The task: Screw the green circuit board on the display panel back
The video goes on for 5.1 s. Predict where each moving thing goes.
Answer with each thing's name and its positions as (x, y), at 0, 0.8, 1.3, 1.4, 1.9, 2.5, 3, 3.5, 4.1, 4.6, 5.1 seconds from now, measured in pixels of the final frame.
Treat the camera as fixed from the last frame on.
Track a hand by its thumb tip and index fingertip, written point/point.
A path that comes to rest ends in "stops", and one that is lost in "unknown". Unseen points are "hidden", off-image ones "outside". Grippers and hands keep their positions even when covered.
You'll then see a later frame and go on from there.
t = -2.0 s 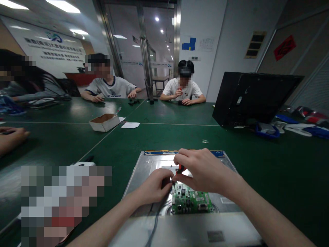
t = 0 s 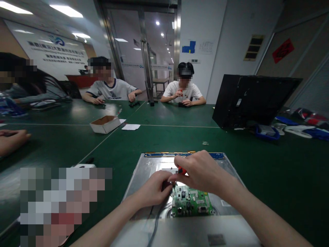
right hand: (173, 175)/(180, 171) (174, 168)/(182, 168) (177, 171)/(177, 167) (174, 171)/(179, 167) (179, 174)/(175, 167) (179, 173)/(178, 167) (178, 173)/(177, 168) (177, 173)/(178, 169) (176, 171)/(181, 170) (176, 172)/(179, 169) (179, 173)/(179, 169)

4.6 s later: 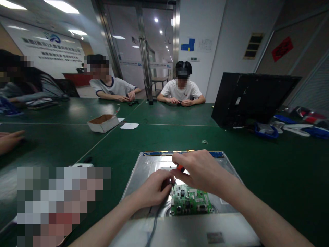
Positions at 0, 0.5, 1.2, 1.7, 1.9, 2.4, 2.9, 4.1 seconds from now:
right hand: (175, 171)/(178, 168) (178, 172)/(177, 168) (175, 171)/(178, 165) (174, 171)/(177, 166) (180, 171)/(176, 165) (179, 170)/(176, 165) (179, 170)/(176, 165) (177, 169)/(174, 161)

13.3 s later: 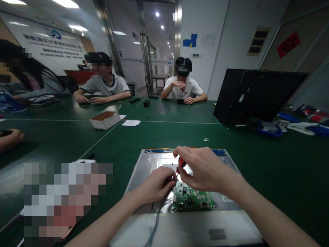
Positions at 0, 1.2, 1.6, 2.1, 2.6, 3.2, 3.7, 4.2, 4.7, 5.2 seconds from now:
red-handled screwdriver: (182, 164) (182, 163) (182, 164) (182, 163) (182, 164) (183, 161) (188, 156) (188, 156) (193, 156) (190, 171)
left hand: (173, 183)/(174, 183) (173, 182)/(176, 182) (173, 182)/(176, 182) (173, 182)/(175, 183) (173, 182)/(176, 182) (173, 183)/(176, 182) (168, 173)/(174, 170) (167, 171)/(173, 171) (169, 188)/(174, 189) (172, 205)/(177, 208)
right hand: (182, 169)/(176, 161) (182, 166)/(175, 158) (181, 165)/(175, 160) (182, 167)/(174, 157) (181, 166)/(175, 157) (180, 165)/(176, 155) (183, 159)/(181, 149) (184, 159)/(182, 149) (189, 159)/(186, 149) (187, 176)/(181, 167)

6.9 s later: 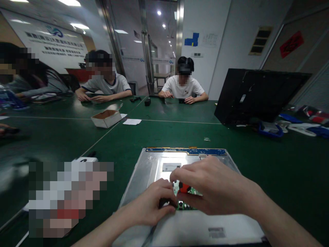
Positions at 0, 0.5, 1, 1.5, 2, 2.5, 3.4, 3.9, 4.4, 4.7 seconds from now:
red-handled screwdriver: (184, 188) (182, 191) stops
right hand: (180, 196)/(180, 191) (179, 198)/(177, 193) (182, 202)/(176, 195) (182, 199)/(172, 192) (181, 198)/(173, 192) (179, 200)/(175, 192) (182, 199)/(179, 196) (183, 203)/(179, 196) (182, 203)/(180, 195) (181, 197)/(178, 193)

